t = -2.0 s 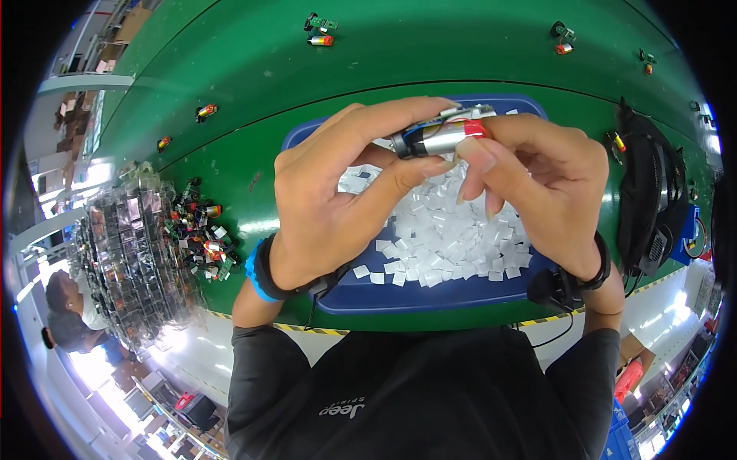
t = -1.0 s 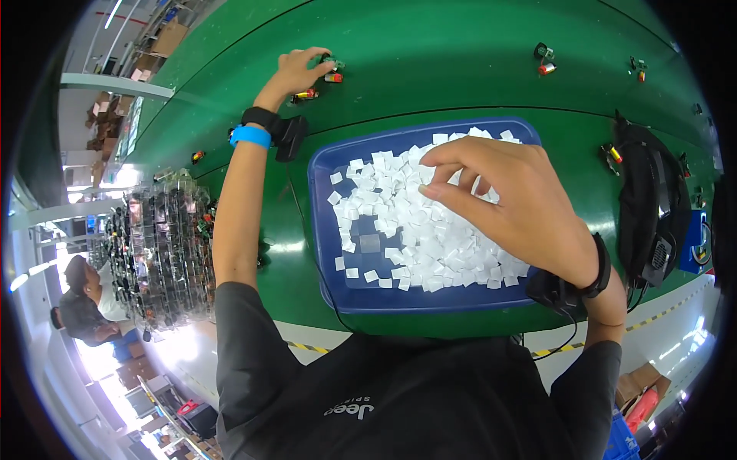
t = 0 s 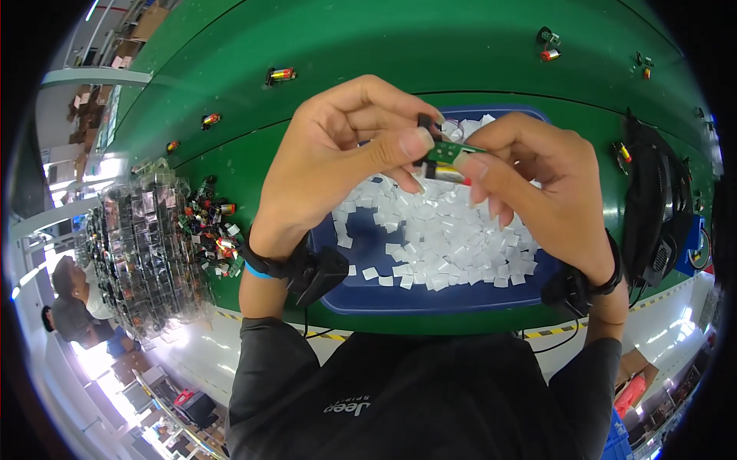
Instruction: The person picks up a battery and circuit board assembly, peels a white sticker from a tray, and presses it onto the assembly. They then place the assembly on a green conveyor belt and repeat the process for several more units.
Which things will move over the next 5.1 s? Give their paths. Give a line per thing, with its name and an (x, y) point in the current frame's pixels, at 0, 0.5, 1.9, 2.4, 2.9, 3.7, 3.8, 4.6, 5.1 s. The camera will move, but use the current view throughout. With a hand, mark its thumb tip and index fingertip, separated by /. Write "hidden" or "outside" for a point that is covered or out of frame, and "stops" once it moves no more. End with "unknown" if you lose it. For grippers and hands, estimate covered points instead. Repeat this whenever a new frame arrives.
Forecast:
battery and circuit board assembly: (444, 159) (446, 176) (446, 128) (445, 127) (444, 126) (441, 166) (429, 171) (437, 152) (420, 169)
left hand: (421, 129)/(423, 109) (425, 179)/(425, 148) (439, 159)/(443, 128) (435, 159)/(433, 134) (418, 132)/(424, 111) (420, 150)/(431, 158) (419, 142)/(430, 157) (420, 148)/(453, 140) (414, 120)/(457, 128)
right hand: (468, 166)/(463, 160) (471, 196)/(467, 177) (483, 158)/(483, 124) (477, 156)/(482, 141) (495, 143)/(476, 98) (482, 171)/(478, 155) (474, 183)/(470, 171) (472, 179)/(474, 152) (471, 199)/(450, 179)

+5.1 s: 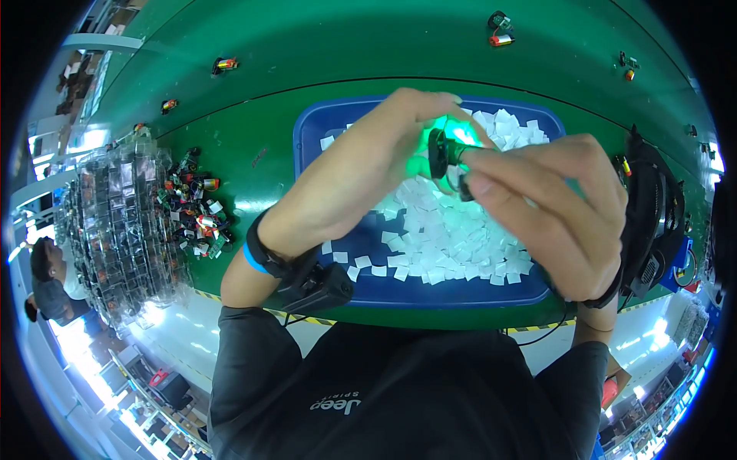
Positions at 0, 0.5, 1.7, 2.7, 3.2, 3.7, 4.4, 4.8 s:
battery and circuit board assembly: (450, 159) (467, 149) (544, 138) (405, 14) (375, 12) (345, 12) stops
battery and circuit board assembly: (501, 30) (501, 30) (501, 30) (501, 30) (501, 30) (501, 30) (476, 23) (604, 91)
left hand: (442, 105)/(482, 120) (449, 178)/(473, 140) (483, 174)/(490, 94) (392, 29)/(384, 16) (433, 28)/(444, 14) (437, 22)/(440, 5) (436, 22)/(430, 14) (511, 107)/(508, 102)
right hand: (491, 197)/(482, 174) (512, 176)/(500, 149) (512, 183)/(537, 142) (488, 199)/(496, 161) (480, 215)/(487, 181) (477, 205)/(484, 175) (481, 199)/(489, 165) (526, 118)/(502, 110)

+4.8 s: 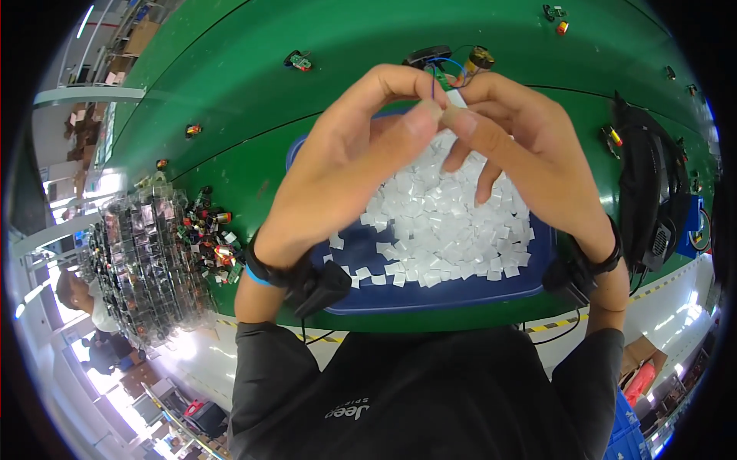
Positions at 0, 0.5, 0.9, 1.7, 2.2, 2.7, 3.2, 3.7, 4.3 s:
battery and circuit board assembly: (451, 66) (408, 108) (376, 127) (403, 139) (418, 162) (423, 158) (412, 145) (421, 146) (407, 123)
white square sticker: (456, 100) (447, 149) (418, 147) (435, 166) hidden hidden hidden hidden hidden
left hand: (429, 109)/(441, 103) (398, 152)/(427, 136) (403, 160)/(398, 122) (403, 164)/(407, 136) (402, 162)/(405, 147) (417, 180)/(413, 127) (410, 163)/(429, 126) (425, 183)/(425, 130) (408, 155)/(402, 102)
right hand: (457, 113)/(443, 111) (460, 141)/(446, 152) (442, 155)/(446, 131) (463, 112)/(450, 93) (446, 183)/(435, 130) (465, 182)/(455, 155) (457, 163)/(448, 149) (466, 170)/(459, 150) (475, 167)/(487, 135)

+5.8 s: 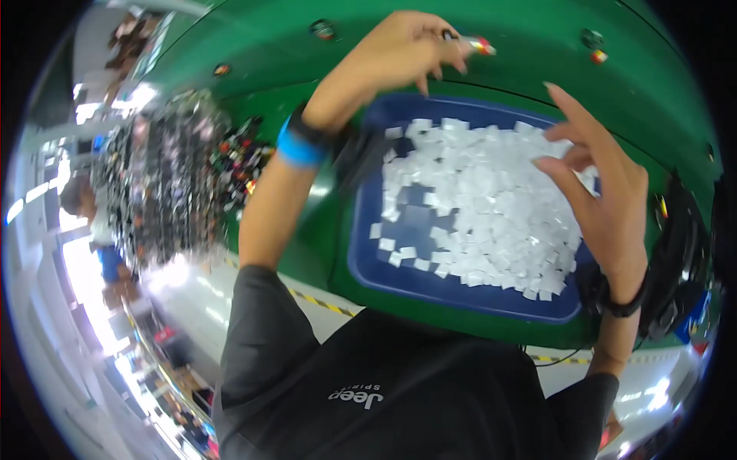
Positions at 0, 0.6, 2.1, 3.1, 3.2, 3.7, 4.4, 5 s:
battery and circuit board assembly: (466, 45) (296, 62) stops
battery and circuit board assembly: hidden hidden (533, 154) (513, 159) (524, 162) (528, 172) (527, 196) (526, 186)
left hand: (467, 53)/(463, 53) (268, 191)/(258, 185) (508, 191)/(510, 148) (496, 190)/(509, 142) (498, 190)/(509, 146) (490, 166)/(504, 151) (517, 183)/(518, 176) (499, 174)/(519, 181)
right hand: (535, 172)/(541, 119) (557, 174)/(549, 155) (554, 197)/(564, 172) (560, 176)/(550, 130) (558, 178)/(547, 134) (552, 181)/(564, 161) (539, 221)/(545, 201) (535, 220)/(552, 206)

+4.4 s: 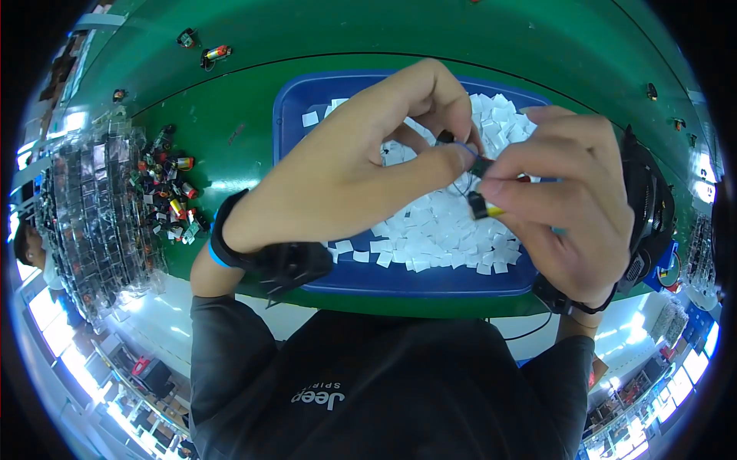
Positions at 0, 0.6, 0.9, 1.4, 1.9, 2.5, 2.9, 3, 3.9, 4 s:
battery and circuit board assembly: (474, 178) (473, 169) (456, 187) (471, 157) (475, 156) (480, 126) (478, 125) (477, 129) (437, 88) (355, 14)
left hand: (462, 166)/(462, 155) (438, 159)/(464, 162) (437, 148)/(457, 160) (444, 174)/(480, 147) (468, 208)/(480, 143) (477, 159)/(488, 73) (478, 164)/(482, 84) (477, 161)/(483, 85) (448, 90)/(451, 73) (376, 19)/(364, 20)
right hand: (491, 204)/(499, 185) (487, 207)/(509, 194) (465, 219)/(468, 218) (481, 194)/(498, 163) (499, 179)/(493, 148) (505, 190)/(528, 143) (512, 167)/(516, 125) (510, 165)/(512, 122) (495, 155)/(525, 123) (503, 167)/(535, 141)

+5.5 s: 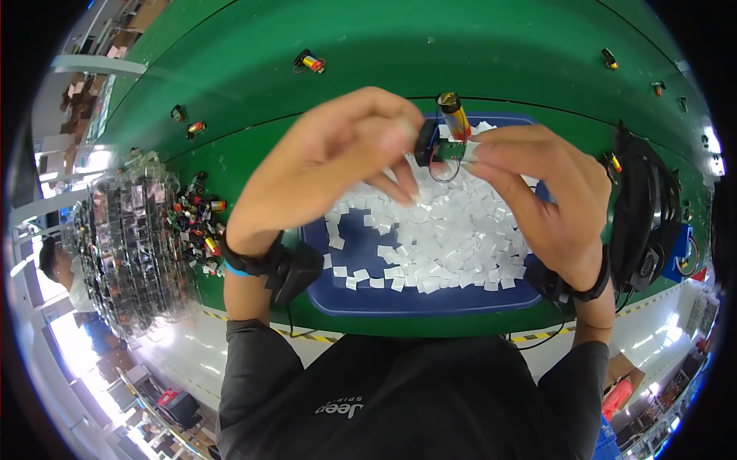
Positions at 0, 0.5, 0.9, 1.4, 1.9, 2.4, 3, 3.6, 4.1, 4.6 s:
battery and circuit board assembly: (446, 136) (428, 140) (425, 149) (423, 147) (435, 141) (446, 182) (454, 201) (435, 189) (445, 185) (458, 164)
white square sticker: (471, 151) (454, 163) (446, 174) (451, 164) (464, 147) (464, 198) hidden hidden hidden hidden
left hand: (412, 157)/(420, 126) (422, 147)/(432, 145) (423, 136)/(437, 149) (432, 150)/(446, 154) (433, 177)/(433, 139) (434, 226)/(447, 183) (452, 203)/(451, 171) (434, 164)/(454, 168) (426, 194)/(461, 164) (449, 195)/(461, 145)
right hand: (482, 165)/(493, 152) (472, 178)/(477, 167) (465, 194)/(469, 173) (468, 177)/(471, 164) (478, 145)/(482, 130) (477, 167)/(455, 130) (478, 232)/(480, 201) (466, 217)/(478, 194) (483, 204)/(485, 186) (498, 176)/(507, 149)

